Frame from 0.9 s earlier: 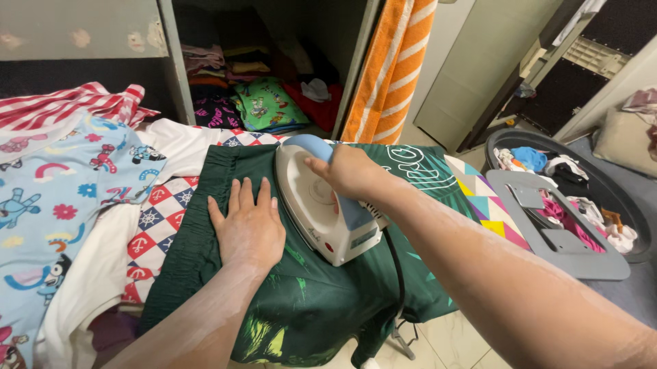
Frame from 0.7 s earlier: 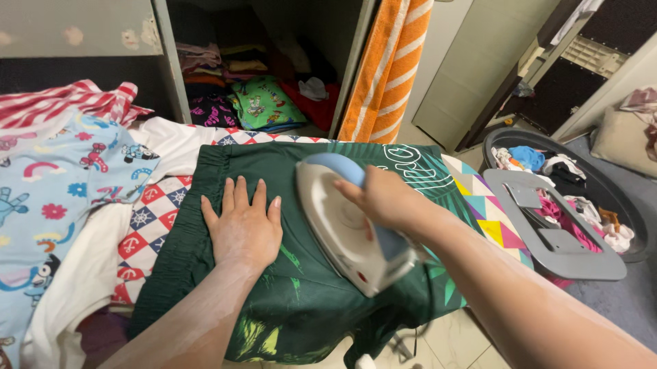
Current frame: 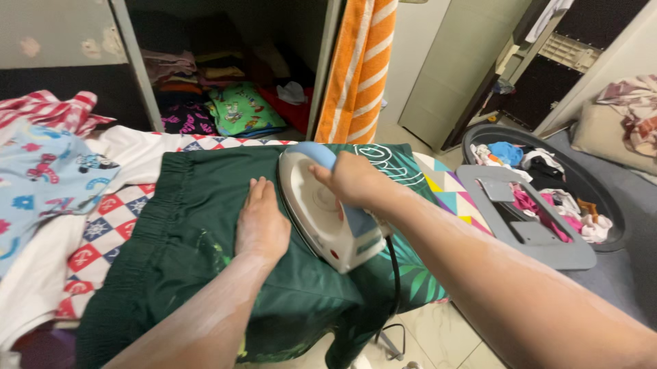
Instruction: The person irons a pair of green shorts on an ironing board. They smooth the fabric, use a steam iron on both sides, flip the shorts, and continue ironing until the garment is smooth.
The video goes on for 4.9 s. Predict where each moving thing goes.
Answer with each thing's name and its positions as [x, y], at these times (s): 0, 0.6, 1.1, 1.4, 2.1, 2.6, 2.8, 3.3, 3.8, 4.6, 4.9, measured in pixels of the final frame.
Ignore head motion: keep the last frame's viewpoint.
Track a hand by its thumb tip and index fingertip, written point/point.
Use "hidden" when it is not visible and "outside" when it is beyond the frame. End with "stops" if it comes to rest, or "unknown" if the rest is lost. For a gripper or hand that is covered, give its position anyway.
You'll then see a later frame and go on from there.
white and blue steam iron: [330, 206] [376, 202] [437, 206] [440, 209] [455, 212] [501, 248] [494, 251] [405, 277] [488, 229] [546, 217] [556, 215]
left hand: [276, 212]/[269, 183] [310, 207]/[294, 181] [312, 212]/[306, 177] [379, 218]/[363, 191] [377, 218]/[362, 189] [354, 204]/[356, 190] [344, 190]/[351, 196] [349, 186]/[349, 208] [386, 208]/[364, 193] [368, 234]/[359, 208] [235, 232]/[205, 204]
right hand: [313, 171]/[339, 186] [356, 165]/[378, 184] [419, 167]/[437, 191] [422, 174]/[436, 195] [439, 189]/[446, 192] [513, 249]/[492, 236] [514, 246]/[491, 240] [417, 268]/[404, 255] [492, 218]/[490, 213] [531, 186]/[558, 178] [412, 175]/[413, 160]

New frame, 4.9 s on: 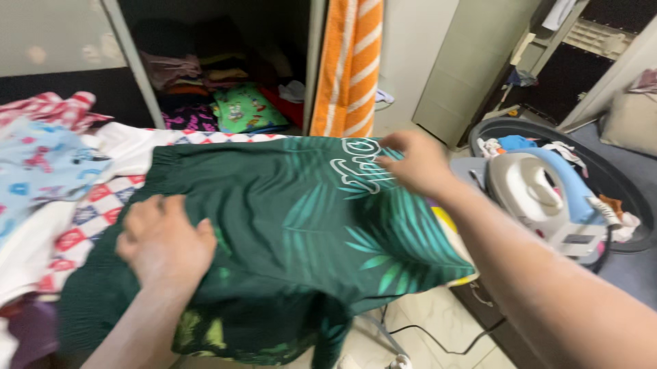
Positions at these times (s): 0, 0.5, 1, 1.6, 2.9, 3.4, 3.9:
green leaf-print shorts: [265, 241] [201, 280] [133, 364] outside hidden hidden outside
left hand: [206, 227]/[176, 202] [151, 247]/[149, 257] [142, 275]/[184, 217] outside unknown
right hand: [381, 164]/[384, 149] [201, 231]/[203, 220] [166, 260]/[196, 206] outside outside outside [4, 160]/[62, 123]

